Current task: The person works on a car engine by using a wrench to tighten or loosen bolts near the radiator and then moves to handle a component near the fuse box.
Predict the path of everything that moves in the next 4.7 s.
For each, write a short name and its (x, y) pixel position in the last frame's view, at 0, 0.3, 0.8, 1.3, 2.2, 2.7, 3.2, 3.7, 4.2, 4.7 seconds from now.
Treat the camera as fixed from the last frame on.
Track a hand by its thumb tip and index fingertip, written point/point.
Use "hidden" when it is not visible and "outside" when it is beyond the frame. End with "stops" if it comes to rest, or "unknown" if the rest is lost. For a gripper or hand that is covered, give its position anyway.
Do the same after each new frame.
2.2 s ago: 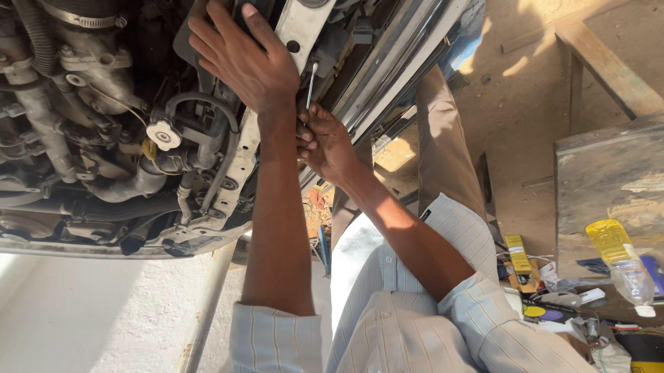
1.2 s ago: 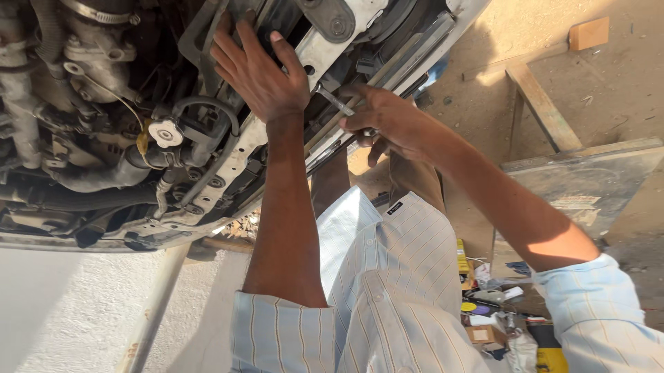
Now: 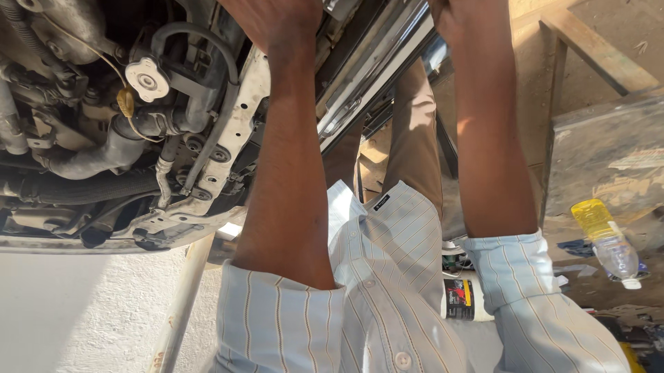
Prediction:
silver combination wrench: (346, 28) (341, 41) (333, 60) (313, 57) (348, 42) (351, 53) (353, 62) (355, 69) (310, 55) (334, 52)

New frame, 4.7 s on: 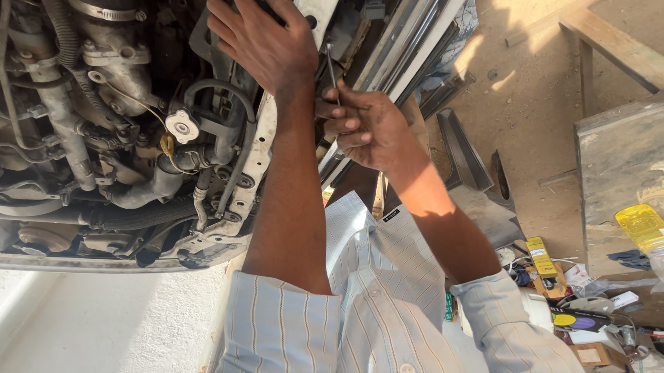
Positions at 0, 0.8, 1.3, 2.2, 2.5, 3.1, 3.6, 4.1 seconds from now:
silver combination wrench: (334, 81) (331, 84) (325, 84) (330, 91) (326, 90) (324, 83) (350, 59) (346, 105)
left hand: outside outside outside outside outside outside (275, 3)/outside (277, 7)/outside
right hand: (341, 83)/(336, 98) (333, 96)/(318, 107) (324, 97)/(312, 114) (322, 98)/(324, 110) (319, 101)/(319, 101) (320, 107)/(311, 107) (341, 53)/(333, 66) (344, 103)/(341, 124)

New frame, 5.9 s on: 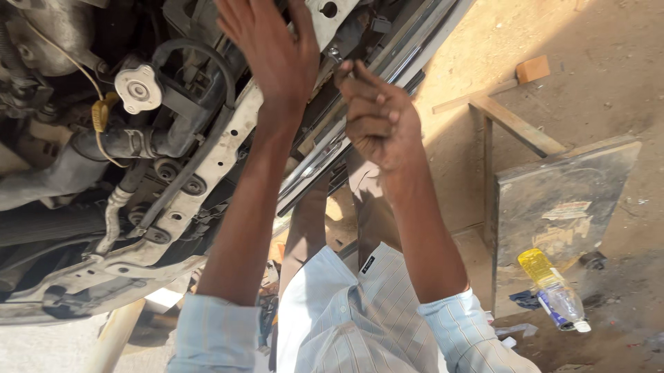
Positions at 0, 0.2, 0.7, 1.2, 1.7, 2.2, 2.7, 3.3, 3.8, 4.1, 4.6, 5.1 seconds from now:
silver combination wrench: (348, 70) (385, 44) (355, 22) (330, 25) (381, 7) (345, 16) (346, 10) (345, 9) outside (400, 21) (341, 14) (348, 2)
left hand: outside (295, 89)/(296, 77) (301, 144)/(276, 129) (281, 112)/(276, 116) (288, 114)/(273, 121) (293, 107)/(280, 123) (293, 95)/(283, 115) (290, 95)/(285, 116) (286, 94)/(286, 115) (284, 95)/(282, 113) stops
right hand: (364, 59)/(359, 67) (395, 50)/(357, 67) (357, 24)/(337, 35) (336, 26)/(312, 37) (400, 14)/(399, 14) (346, 29)/(326, 55) (346, 24)/(323, 41) (346, 22)/(329, 41) outside (415, 0)/(392, 26) (339, 29)/(328, 47) (337, 23)/(349, 26)

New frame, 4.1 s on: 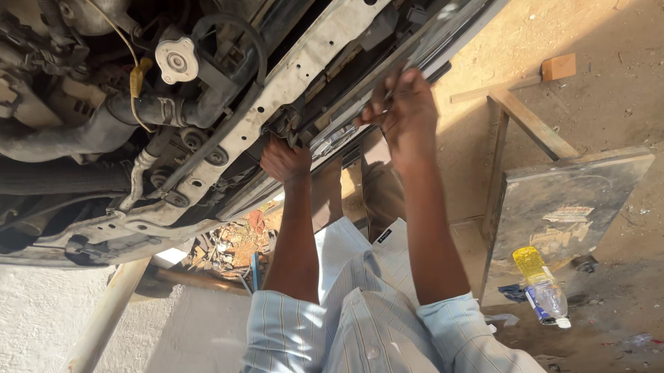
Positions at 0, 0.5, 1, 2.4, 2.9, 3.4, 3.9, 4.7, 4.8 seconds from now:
silver combination wrench: (392, 91) (342, 74) (348, 72) (343, 70) (375, 51) (352, 75) (347, 73) (371, 53) (370, 58)
left hand: (287, 130)/(284, 144) (291, 129)/(284, 142) (289, 129)/(283, 142) (299, 123)/(282, 134) (290, 125)/(286, 132) (297, 126)/(288, 133) (296, 126)/(289, 134) (291, 124)/(291, 137) (291, 122)/(290, 135)
right hand: (405, 76)/(385, 95) (340, 86)/(329, 101) (338, 87)/(348, 92) (344, 81)/(328, 96) (415, 36)/(428, 38) (357, 80)/(342, 102) (354, 80)/(332, 94) (390, 53)/(384, 50) (383, 54)/(373, 54)

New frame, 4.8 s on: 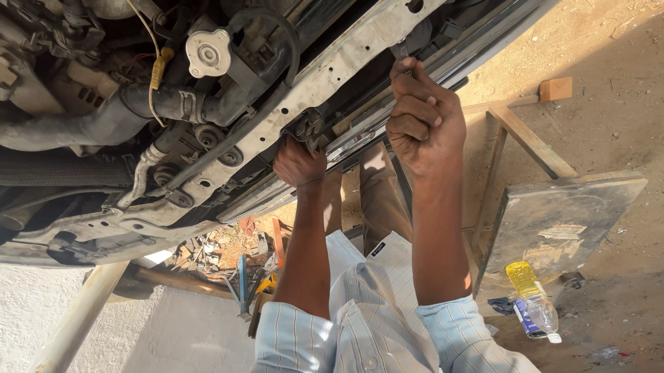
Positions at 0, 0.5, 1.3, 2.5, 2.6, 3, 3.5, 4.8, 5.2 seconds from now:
silver combination wrench: (407, 66) (406, 54) (393, 77) (377, 73) (378, 72) (399, 81) (416, 62) (455, 127) (469, 207)
left hand: (306, 123)/(303, 136) (306, 125)/(297, 129) (299, 122)/(297, 132) (306, 126)/(300, 135) (306, 127)/(300, 135) (306, 124)/(296, 138) (296, 133)/(303, 136) (243, 163)/(217, 143) (215, 153)/(205, 141)
right hand: (419, 64)/(413, 63) (428, 40)/(437, 45) (400, 82)/(371, 96) (384, 70)/(362, 95) (382, 70)/(365, 96) (407, 61)/(422, 65) (423, 42)/(437, 52) (454, 114)/(450, 121) (464, 187)/(448, 196)

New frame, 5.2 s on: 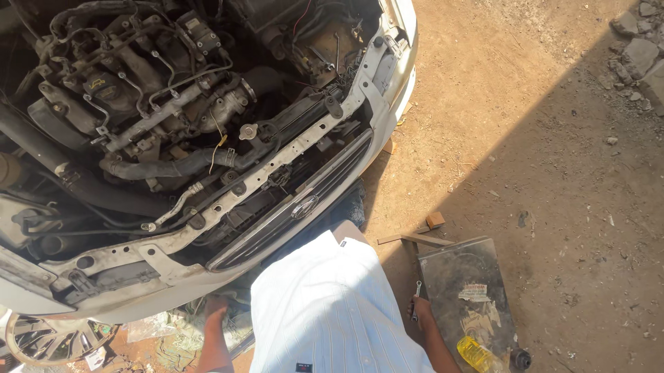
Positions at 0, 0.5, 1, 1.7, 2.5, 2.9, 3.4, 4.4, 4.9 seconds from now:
silver combination wrench: (417, 296) (424, 263) (445, 171) (427, 153) (490, 111) (430, 26) outside outside (373, 6)
left hand: (225, 292)/(217, 289) (261, 232)/(263, 233) (294, 247)/(295, 246) (326, 278)/(328, 281) (318, 174)/(301, 173) (291, 184)/(280, 203) (291, 186)/(291, 204) (302, 189)/(301, 209) (301, 193)/(301, 213)
right hand: (407, 282)/(401, 291) (416, 246)/(409, 253) (435, 168)/(433, 172) (417, 151)/(414, 156) (486, 122)/(487, 103) (436, 32)/(438, 24) outside outside (365, 2)/outside

